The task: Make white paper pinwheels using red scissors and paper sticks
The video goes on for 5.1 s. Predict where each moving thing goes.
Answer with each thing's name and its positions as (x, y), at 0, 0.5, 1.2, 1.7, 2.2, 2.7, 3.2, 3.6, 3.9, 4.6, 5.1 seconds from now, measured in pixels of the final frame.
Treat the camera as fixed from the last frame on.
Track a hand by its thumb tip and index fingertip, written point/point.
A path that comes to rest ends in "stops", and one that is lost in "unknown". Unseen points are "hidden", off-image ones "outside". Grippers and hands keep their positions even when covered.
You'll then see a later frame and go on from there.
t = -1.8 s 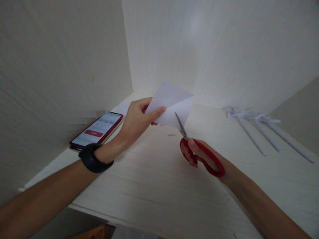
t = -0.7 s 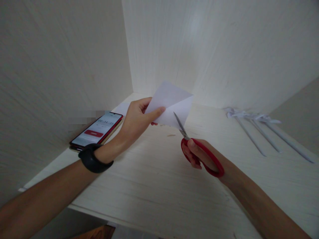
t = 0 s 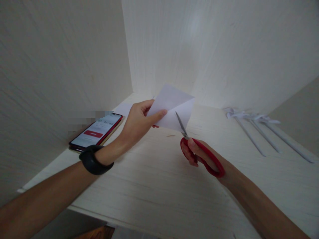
left hand: (168, 112)/(164, 115) (169, 112)/(164, 114) (169, 111)/(164, 115) (170, 113)/(168, 116) (170, 114)/(166, 117) (172, 111)/(167, 116) (173, 110)/(169, 115) (171, 112)/(170, 109) (173, 114)/(171, 113) stops
right hand: (188, 138)/(194, 160) (188, 139)/(194, 160) (185, 140)/(193, 158) (187, 137)/(195, 157) (185, 139)/(193, 156) (183, 140)/(192, 156) (184, 138)/(194, 156) (186, 137)/(193, 153) (190, 137)/(197, 158) (187, 137)/(196, 156) (183, 139)/(192, 155)

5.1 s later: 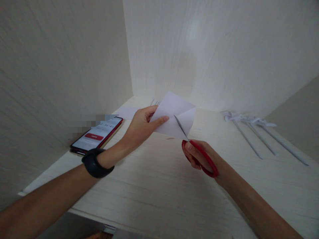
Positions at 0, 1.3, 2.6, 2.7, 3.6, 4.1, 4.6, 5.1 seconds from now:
white creased paper square: (173, 116) (176, 120) (175, 120) (175, 120) (177, 121) (179, 134) (185, 130) (184, 129)
red-handled scissors: (189, 143) (190, 144) (190, 143) (190, 143) (207, 132) (208, 134) (216, 136) (214, 137)
left hand: (171, 116)/(169, 116) (175, 123)/(171, 113) (174, 123)/(169, 112) (174, 123)/(169, 112) (175, 121)/(173, 114) (178, 129)/(175, 117) (179, 129)/(180, 122) (182, 138)/(182, 132)
right hand: (182, 143)/(191, 158) (185, 141)/(194, 159) (179, 143)/(188, 157) (179, 143)/(188, 156) (211, 123)/(197, 139) (190, 136)/(195, 140) (194, 132)/(201, 138) (193, 136)/(199, 140)

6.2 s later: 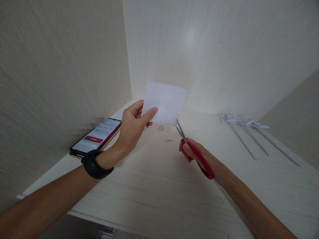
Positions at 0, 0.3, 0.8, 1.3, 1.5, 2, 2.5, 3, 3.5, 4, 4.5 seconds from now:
white creased paper square: (164, 104) (168, 109) (169, 111) (168, 110) (168, 111) (167, 110) (165, 112) (166, 113) (166, 114) (166, 113) (169, 116)
left hand: (158, 108)/(156, 110) (163, 113)/(159, 116) (165, 115)/(161, 117) (164, 114)/(160, 117) (164, 114)/(161, 116) (165, 114)/(159, 118) (169, 121)/(159, 129) (169, 124)/(159, 130) (168, 123)/(158, 129) (169, 123)/(158, 130) (171, 126)/(160, 132)
right hand: (183, 143)/(186, 155) (183, 143)/(186, 158) (185, 143)/(186, 160) (186, 143)/(191, 162) (186, 143)/(191, 162) (184, 143)/(193, 161) (181, 143)/(189, 157) (183, 144)/(193, 160) (182, 144)/(193, 161) stops

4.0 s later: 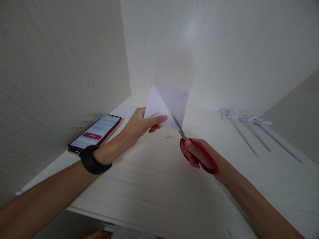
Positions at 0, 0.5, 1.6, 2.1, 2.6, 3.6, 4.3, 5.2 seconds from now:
white creased paper square: (166, 108) (169, 110) (170, 110) (174, 115) (174, 114) (173, 113) (160, 103) (179, 131)
red-handled scissors: (187, 141) (187, 141) (186, 141) (186, 141) (186, 141) (186, 141) (197, 133) (203, 131)
left hand: (169, 118)/(158, 125) (171, 121)/(160, 127) (171, 121)/(161, 126) (173, 126)/(162, 133) (174, 125)/(162, 132) (175, 125)/(164, 132) (163, 114)/(159, 119) (173, 138)/(171, 138)
right hand: (183, 139)/(193, 156) (184, 139)/(191, 158) (181, 139)/(191, 157) (183, 138)/(189, 158) (183, 138)/(188, 157) (183, 139)/(188, 158) (200, 124)/(193, 143) (189, 133)/(193, 139)

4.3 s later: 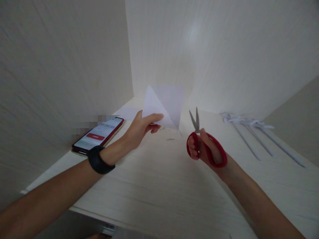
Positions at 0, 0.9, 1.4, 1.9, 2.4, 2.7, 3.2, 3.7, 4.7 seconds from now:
white creased paper square: (163, 107) (181, 134) (182, 127) (180, 121) (170, 105) (171, 106) (171, 108) (172, 108) (177, 129)
red-handled scissors: (199, 136) (204, 134) (205, 134) (205, 134) (194, 140) (190, 143) (190, 143) (190, 143) (201, 134)
left hand: (166, 117)/(161, 121) (175, 140)/(173, 140) (175, 131)/(175, 132) (175, 127)/(174, 126) (164, 111)/(161, 116) (165, 112)/(162, 117) (167, 113)/(163, 118) (168, 114)/(165, 118) (178, 131)/(176, 127)
right hand: (202, 128)/(195, 146) (191, 135)/(195, 142) (193, 135)/(198, 143) (194, 131)/(197, 142) (195, 136)/(195, 156) (192, 140)/(195, 161) (191, 140)/(192, 161) (190, 140)/(193, 161) (184, 137)/(192, 142)

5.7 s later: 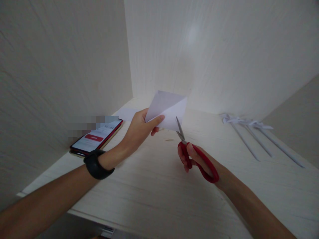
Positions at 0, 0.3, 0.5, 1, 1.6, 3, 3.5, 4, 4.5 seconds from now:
right hand: (187, 143)/(187, 161) (187, 143)/(187, 161) (186, 143)/(188, 161) (188, 142)/(189, 164) (184, 142)/(189, 162) (184, 142)/(190, 162) (182, 143)/(190, 161) stops

